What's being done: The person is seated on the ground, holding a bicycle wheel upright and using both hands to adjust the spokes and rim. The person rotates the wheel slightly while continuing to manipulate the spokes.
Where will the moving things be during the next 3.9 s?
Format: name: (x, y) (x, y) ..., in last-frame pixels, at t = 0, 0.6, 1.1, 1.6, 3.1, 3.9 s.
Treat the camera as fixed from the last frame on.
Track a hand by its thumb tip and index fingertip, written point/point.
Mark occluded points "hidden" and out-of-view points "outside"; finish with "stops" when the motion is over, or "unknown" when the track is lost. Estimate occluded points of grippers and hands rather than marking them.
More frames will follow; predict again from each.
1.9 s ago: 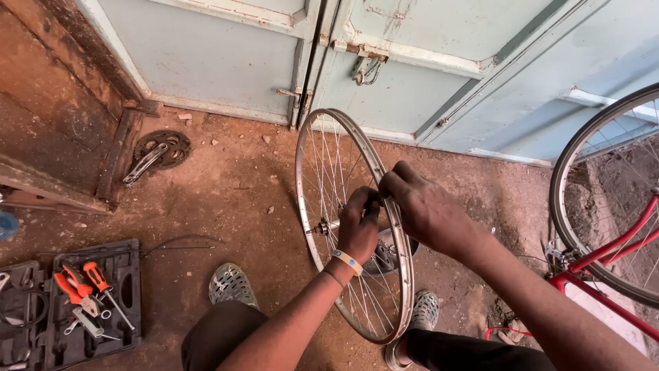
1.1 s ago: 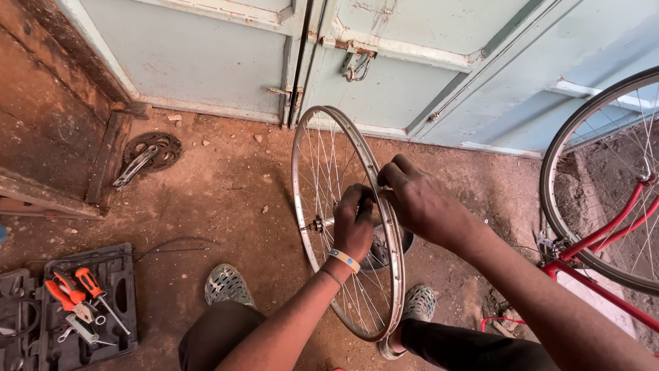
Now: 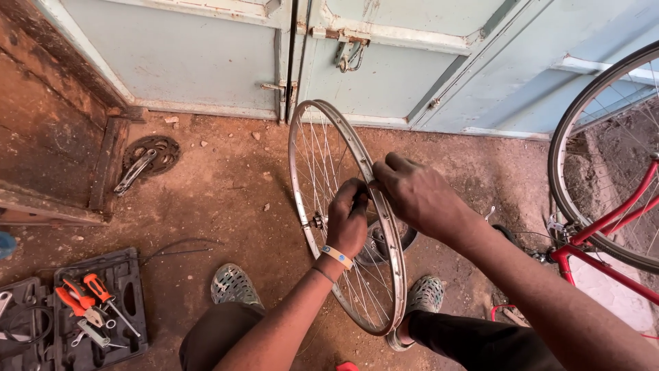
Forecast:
silver spoked bicycle wheel without tire: (346, 217) (345, 218) (345, 219) (345, 219) (344, 216) (364, 199)
right hand: (385, 181)/(373, 180) (383, 183)/(377, 182) (378, 189)/(368, 186) (381, 185)/(378, 183) (403, 178)/(402, 175) (394, 226)/(395, 227)

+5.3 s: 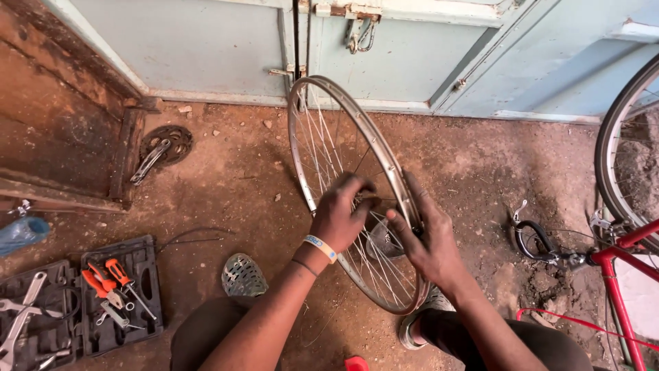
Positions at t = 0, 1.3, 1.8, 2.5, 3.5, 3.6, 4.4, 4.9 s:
silver spoked bicycle wheel without tire: (356, 196) (353, 207) (338, 229) (332, 232) (341, 231) stops
left hand: (373, 198)/(375, 191) (372, 196)/(384, 197) (357, 185)/(367, 188) (354, 183)/(366, 188) (360, 185)/(366, 196) (362, 186)/(367, 196) (366, 189)/(373, 197) (368, 191)/(373, 200)
right hand: (386, 222)/(402, 178) (384, 201)/(379, 198) (367, 188)/(369, 189) (365, 187)/(362, 184) (365, 191)/(355, 189) (366, 190)/(364, 183) (370, 194)/(369, 193) (371, 197)/(368, 185)

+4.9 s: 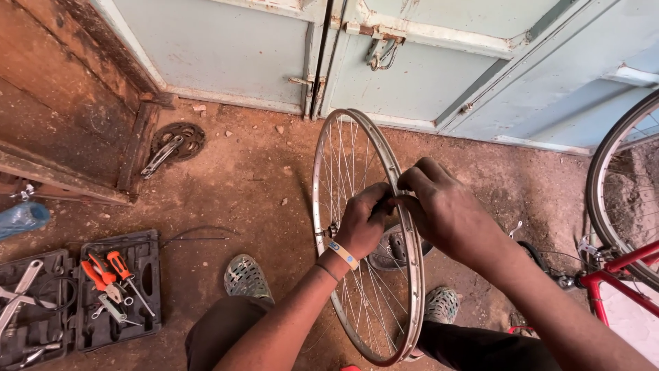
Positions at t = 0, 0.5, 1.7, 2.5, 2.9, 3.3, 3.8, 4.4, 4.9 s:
silver spoked bicycle wheel without tire: (368, 236) (370, 236) (378, 237) (378, 237) (377, 236) (373, 230) (380, 221) (380, 217) (369, 208)
left hand: (393, 198)/(397, 206) (397, 198)/(403, 208) (412, 205)/(416, 214) (409, 205)/(415, 210) (410, 204)/(415, 210) (394, 203)/(402, 204) (381, 200)/(387, 207) (389, 192)/(394, 194) (357, 174)/(358, 164)
right hand: (401, 202)/(400, 191) (405, 202)/(401, 202) (429, 205)/(418, 207) (424, 204)/(419, 205) (420, 208)/(415, 204) (428, 213)/(425, 212) (407, 259)/(403, 258) (442, 206)/(428, 205) (422, 232)/(412, 213)

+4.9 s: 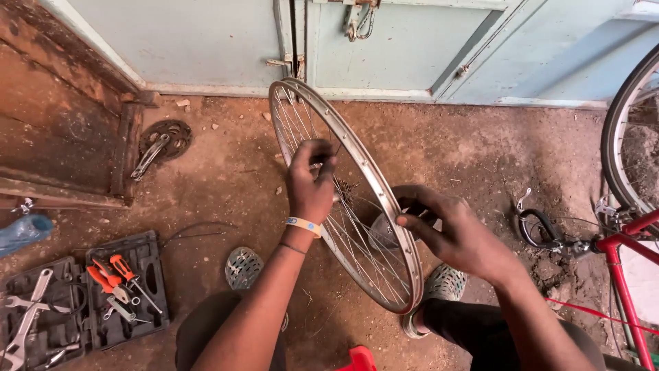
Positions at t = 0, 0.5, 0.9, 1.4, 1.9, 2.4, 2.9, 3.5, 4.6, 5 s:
silver spoked bicycle wheel without tire: (345, 196) (346, 191) (349, 191) (348, 190) (347, 186) (353, 186) (357, 191) (349, 190) (358, 189) (359, 190)
left hand: (334, 159)/(333, 148) (369, 180)/(381, 185) (377, 190)/(385, 187) (376, 190)/(383, 189) (367, 180)/(374, 181) (367, 175)/(376, 176) (371, 172)/(384, 169) (366, 171)/(372, 173) (375, 174)/(381, 177) (375, 173)/(381, 177)
right hand: (399, 218)/(389, 198) (392, 206)/(386, 185) (391, 184)/(394, 179) (383, 181)/(384, 176) (383, 179)/(380, 177) (380, 171)/(375, 166) (382, 165)/(378, 163) (372, 166)/(379, 160) (386, 163)/(384, 164) (396, 166)/(382, 163)

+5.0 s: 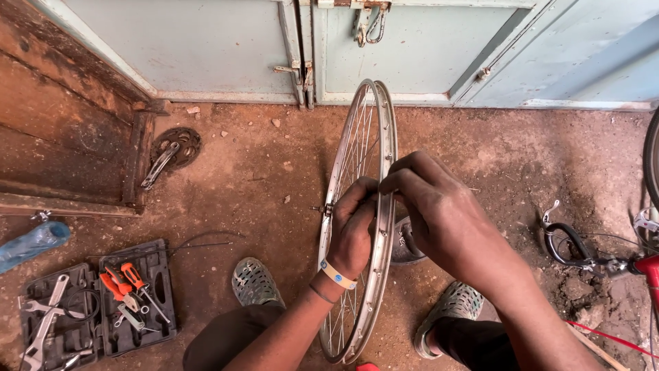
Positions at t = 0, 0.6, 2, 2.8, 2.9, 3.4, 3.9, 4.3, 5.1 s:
left hand: (378, 199)/(384, 203) (380, 200)/(387, 204) (381, 199)/(387, 207) (382, 199)/(387, 204) (379, 199)/(390, 201) (377, 198)/(385, 205) (363, 183)/(375, 184) (363, 181)/(374, 183) (376, 186)/(381, 174)
right hand: (399, 197)/(383, 193) (395, 200)/(383, 192) (385, 197)/(401, 188) (388, 195)/(393, 194) (391, 194)/(387, 190) (411, 180)/(405, 176) (412, 216)/(416, 211) (422, 237)/(425, 233) (383, 210)/(390, 198)

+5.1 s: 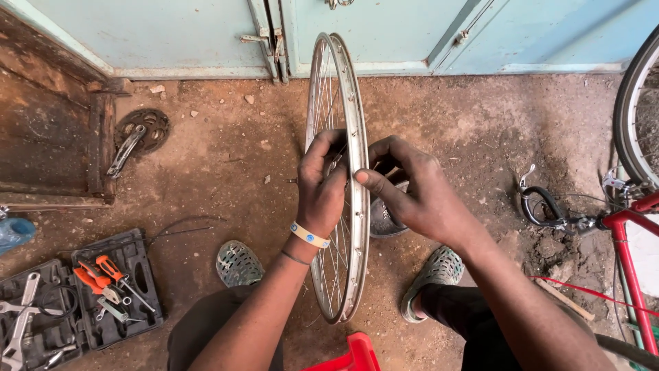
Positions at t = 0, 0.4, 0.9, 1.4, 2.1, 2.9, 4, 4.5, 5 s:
silver spoked bicycle wheel without tire: (338, 177) (342, 171) (340, 171) (349, 163) (338, 164) (330, 164) (329, 160) (330, 165) (329, 172)
left hand: (353, 154)/(358, 141) (358, 177)/(370, 161) (345, 167)/(336, 156) (345, 172)/(335, 154) (339, 159)/(341, 158) (375, 178)/(387, 159) (352, 168)/(358, 159) (349, 171)/(356, 160) (340, 168)/(350, 157)
right hand: (361, 178)/(367, 166) (366, 160)/(372, 150) (369, 169)/(371, 149) (394, 138)/(383, 122) (374, 150)/(366, 135) (365, 152)/(354, 116) (359, 164)/(361, 155) (362, 167)/(359, 155) (359, 160)/(368, 156)

